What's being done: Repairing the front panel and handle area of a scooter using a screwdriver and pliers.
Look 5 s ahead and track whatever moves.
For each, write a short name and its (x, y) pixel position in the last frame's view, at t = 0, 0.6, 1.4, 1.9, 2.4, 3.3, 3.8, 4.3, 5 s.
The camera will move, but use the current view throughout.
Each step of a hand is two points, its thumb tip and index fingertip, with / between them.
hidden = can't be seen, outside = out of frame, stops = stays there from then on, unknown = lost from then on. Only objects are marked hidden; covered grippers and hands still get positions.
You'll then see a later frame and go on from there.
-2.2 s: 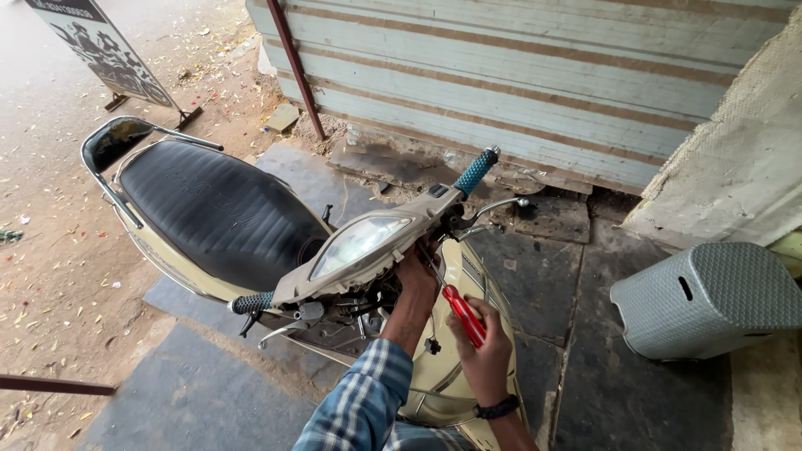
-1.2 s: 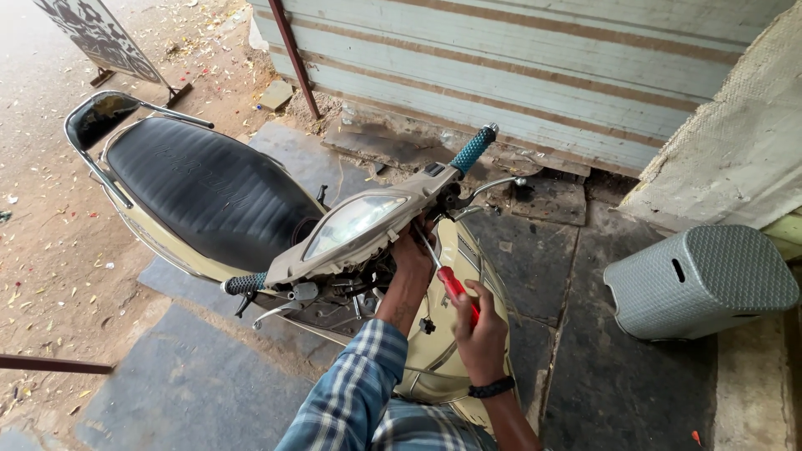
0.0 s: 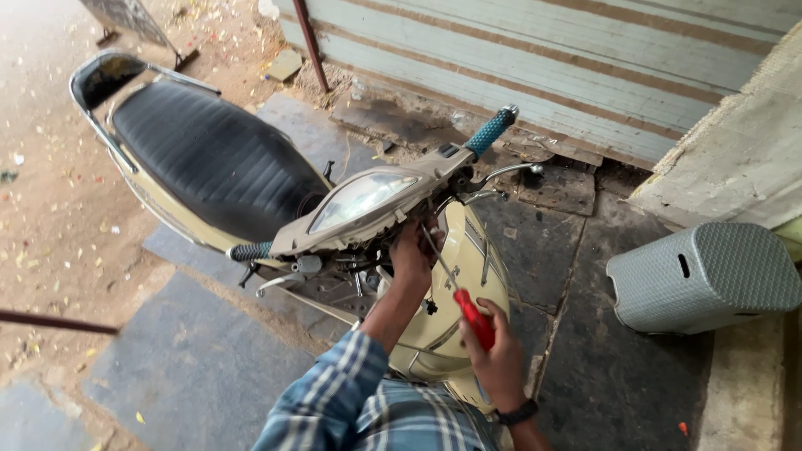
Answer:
red-handled screwdriver: (465, 302) (374, 384) (327, 314) (352, 331) (308, 409) (427, 364) (415, 302) (445, 217) (309, 258)
scooter handlebar with beige speedometer cover: (368, 204) (368, 204) (368, 204) (368, 204) (367, 208) (349, 189) stops
left hand: (411, 222)/(423, 220) (296, 370)/(304, 370) outside outside (245, 264)/(232, 205) (286, 298)/(274, 255) (319, 299)/(292, 268) (317, 311)/(296, 266) (315, 304)/(296, 267)
right hand: (465, 322)/(477, 303) (366, 402)/(375, 379) (319, 326)/(326, 319) (338, 337)/(343, 339) (307, 419)/(308, 399) (423, 392)/(433, 359) (431, 322)/(430, 282) (501, 226)/(495, 204) (331, 248)/(326, 231)

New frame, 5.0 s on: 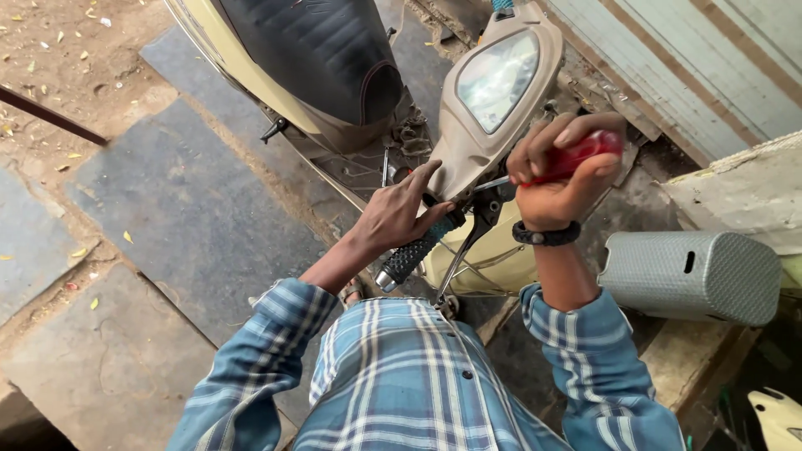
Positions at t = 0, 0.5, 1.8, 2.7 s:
red-handled screwdriver: (545, 168) (561, 159) (529, 112) (505, 134)
right hand: (615, 170)/(569, 140) (658, 147)/(594, 128) (597, 55)/(520, 121) (587, 63)/(541, 86)

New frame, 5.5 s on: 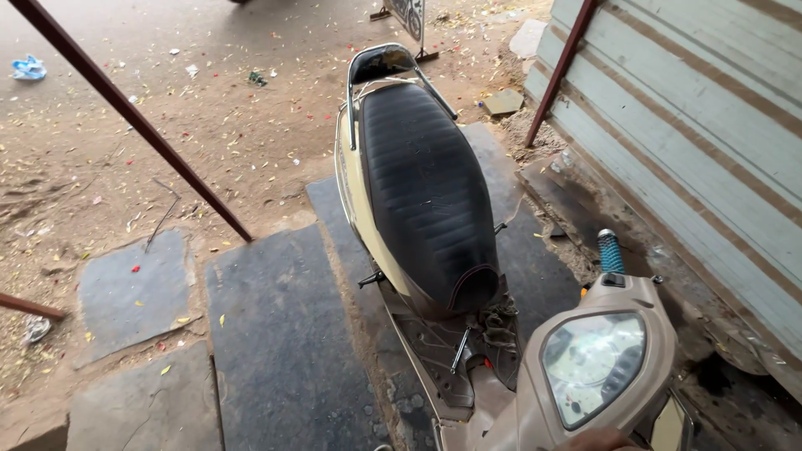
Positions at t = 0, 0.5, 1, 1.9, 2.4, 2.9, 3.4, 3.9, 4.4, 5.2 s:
scooter handlebar with beige speedometer cover: (594, 366) (594, 366) (594, 366) (561, 343) (557, 347) (552, 352) (547, 357) (586, 355) (578, 350) (587, 349)

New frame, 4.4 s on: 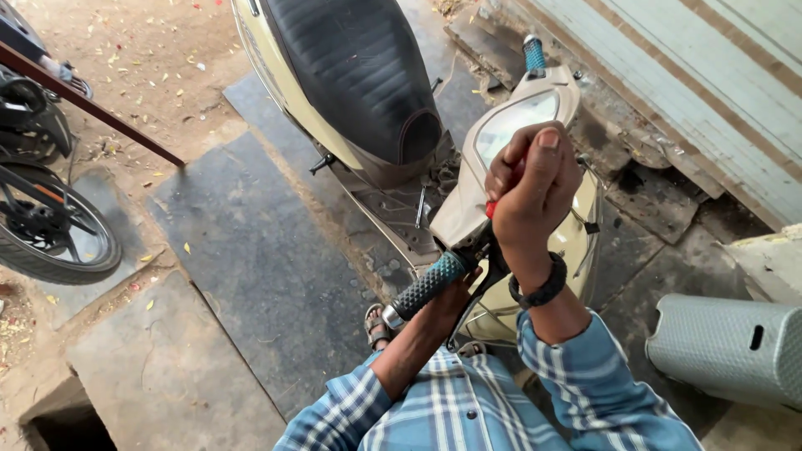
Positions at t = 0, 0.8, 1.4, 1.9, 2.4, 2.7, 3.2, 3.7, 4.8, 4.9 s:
red-handled screwdriver: (495, 204) (527, 150) (510, 208) (495, 203) (492, 199) (495, 196) (514, 181) (486, 207) hidden hidden
left hand: (459, 263)/(464, 258) (460, 263)/(468, 260) (455, 266)/(463, 263) (457, 263)/(463, 260) (442, 255)/(448, 252) (454, 262)/(461, 260) (463, 266)/(470, 264) (405, 214)/(407, 207) (635, 196)/(604, 178) (634, 193)/(605, 178)
right hand: (553, 133)/(516, 161) (544, 156)/(534, 178) (543, 145)/(537, 170) (539, 150)/(546, 178) (521, 146)/(523, 183) (527, 130)/(517, 169) (561, 122)/(535, 134) (554, 168)/(540, 191) (562, 132)/(530, 137) (560, 152)/(533, 155)

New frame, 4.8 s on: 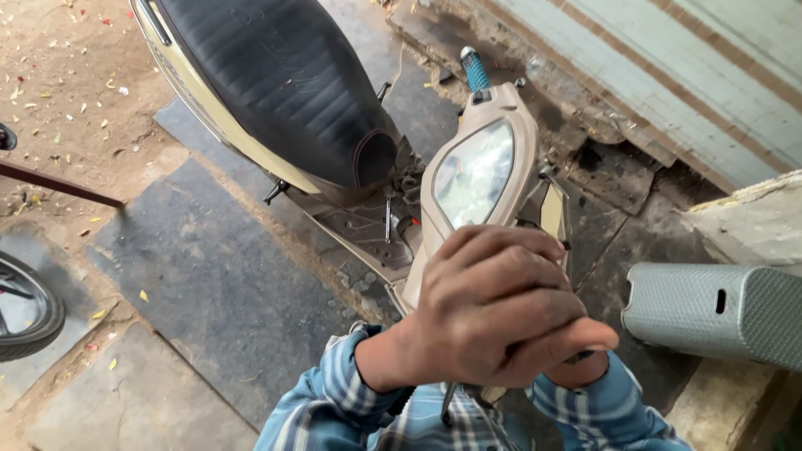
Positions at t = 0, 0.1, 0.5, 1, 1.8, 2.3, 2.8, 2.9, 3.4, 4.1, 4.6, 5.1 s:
red-handled screwdriver: hidden hidden hidden hidden (635, 341) (650, 412) (670, 440) (670, 439) (650, 431) (633, 419) (612, 401) (521, 298)
scooter handlebar with beige speedometer cover: (475, 174) (475, 174) (475, 174) (475, 174) (473, 182) (460, 164) (444, 171) (446, 169) (441, 170) (436, 170) (434, 163) (427, 173)
left hand: (617, 366)/(575, 317) (614, 356)/(576, 314) (605, 345)/(575, 311) (596, 347)/(575, 316) (435, 345)/(395, 235) (464, 360)/(389, 290) (464, 354)/(402, 281) (464, 356)/(409, 283) (464, 344)/(407, 284) (431, 309)/(393, 269) (411, 277)/(393, 245) (430, 188)/(408, 181)
right hand: (517, 180)/(483, 185) (517, 188)/(490, 192) (541, 197)/(513, 197) (548, 219)/(507, 215) (792, 349)/(759, 370) (661, 355)/(644, 373) (678, 382)/(660, 400) (676, 383)/(659, 401) (647, 375)/(636, 392) (630, 364)/(619, 383) (583, 353)/(576, 349) (504, 303)/(506, 260)

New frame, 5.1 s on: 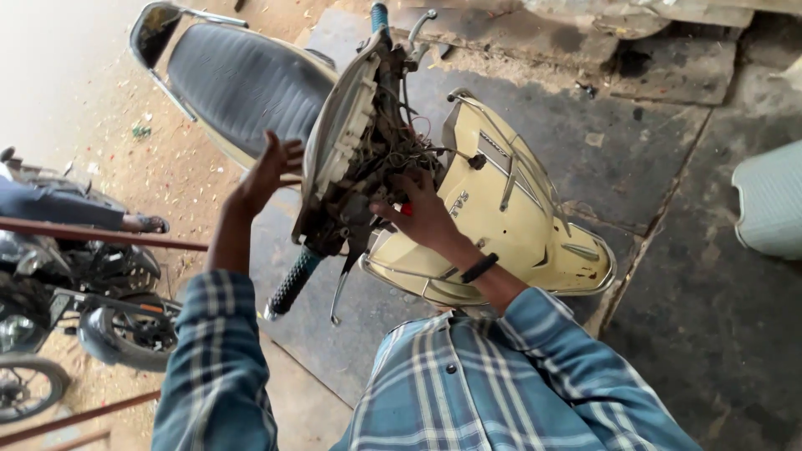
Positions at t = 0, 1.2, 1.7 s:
red-handled screwdriver: (406, 209) (418, 232) (451, 170)
scooter handlebar with beige speedometer cover: (341, 135) (340, 122) (335, 119)
left hand: (272, 138)/(303, 144) (396, 70)/(383, 47) (353, 40)/(361, 67)
right hand: (374, 214)/(391, 181) (339, 223)/(361, 194) (396, 121)/(412, 116)

